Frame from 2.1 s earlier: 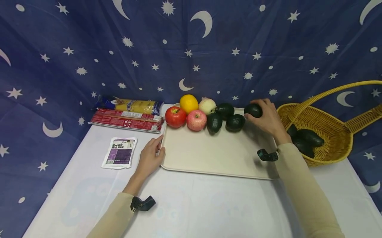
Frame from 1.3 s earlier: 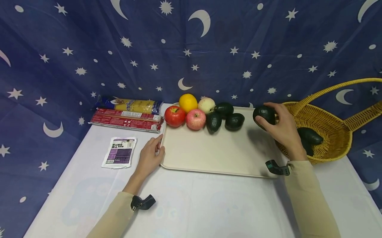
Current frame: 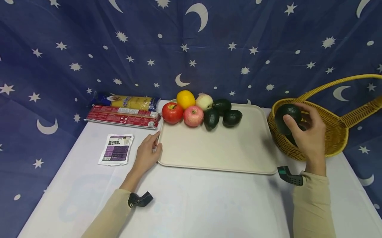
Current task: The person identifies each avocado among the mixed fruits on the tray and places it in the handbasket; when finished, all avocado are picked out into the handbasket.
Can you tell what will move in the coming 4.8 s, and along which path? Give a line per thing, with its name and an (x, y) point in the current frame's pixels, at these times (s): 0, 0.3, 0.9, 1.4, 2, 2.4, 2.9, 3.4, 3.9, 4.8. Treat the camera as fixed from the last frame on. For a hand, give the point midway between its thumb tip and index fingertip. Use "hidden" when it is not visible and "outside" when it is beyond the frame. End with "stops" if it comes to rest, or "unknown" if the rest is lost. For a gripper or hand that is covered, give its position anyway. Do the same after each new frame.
dark green avocado: (288, 118) (298, 117) (311, 119) (320, 123) (323, 130) (320, 133) (317, 136) (314, 139) (313, 139) (312, 142)
right hand: (289, 110) (300, 109) (314, 111) (323, 115) (326, 122) (319, 125) (314, 131) (312, 131) (311, 131) (311, 123)

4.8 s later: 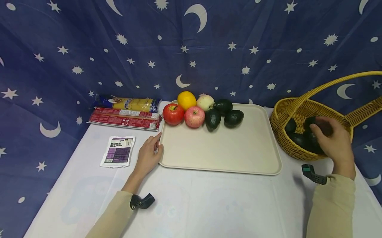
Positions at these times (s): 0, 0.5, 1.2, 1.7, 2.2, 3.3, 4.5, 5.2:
dark green avocado: (234, 118) (234, 118) (234, 118) (234, 118) (234, 118) (235, 119) (255, 129) (269, 127)
right hand: (314, 122) (302, 122) (281, 125) (252, 129) (238, 123) (231, 117) (254, 126) (265, 123)

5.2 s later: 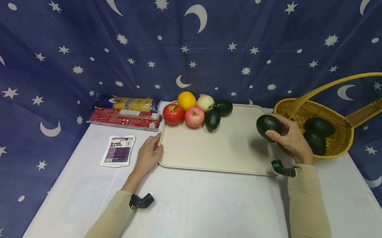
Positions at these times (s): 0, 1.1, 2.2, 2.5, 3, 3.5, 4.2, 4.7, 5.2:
dark green avocado: (269, 127) (293, 121) (311, 120) (313, 121) (311, 120) (310, 121) (307, 124) (305, 125) (309, 125)
right hand: (265, 124) (290, 119) (308, 118) (310, 118) (307, 118) (308, 117) (304, 117) (304, 119) (308, 120)

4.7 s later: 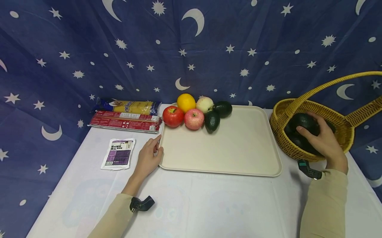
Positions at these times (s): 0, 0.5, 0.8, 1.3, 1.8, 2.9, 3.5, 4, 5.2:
right hand: (303, 119) (308, 120) (309, 119) (308, 121) (307, 123) (313, 120) (316, 118) (317, 111) (224, 120)

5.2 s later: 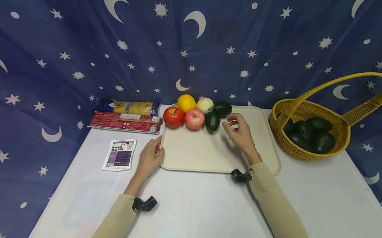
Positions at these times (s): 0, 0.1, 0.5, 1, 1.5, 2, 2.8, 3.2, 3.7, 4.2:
dark green avocado: (213, 122) (213, 122) (213, 122) (212, 121) (213, 122) (215, 124) (230, 125) (244, 125) (264, 126) (280, 130)
right hand: (225, 120) (221, 121) (214, 120) (212, 120) (213, 121) (215, 124) (230, 125) (245, 125) (264, 126) (281, 131)

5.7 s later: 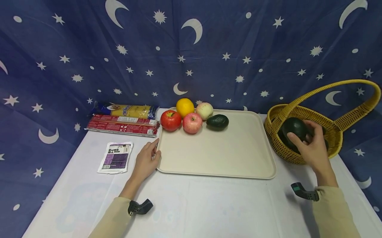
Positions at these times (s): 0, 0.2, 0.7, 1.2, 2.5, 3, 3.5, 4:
dark green avocado: (294, 130) (295, 127) (297, 122) (297, 118) (294, 116) (292, 117) stops
right hand: (297, 126) (298, 124) (297, 117) (296, 113) (287, 113) (285, 117) (287, 115) (292, 114)

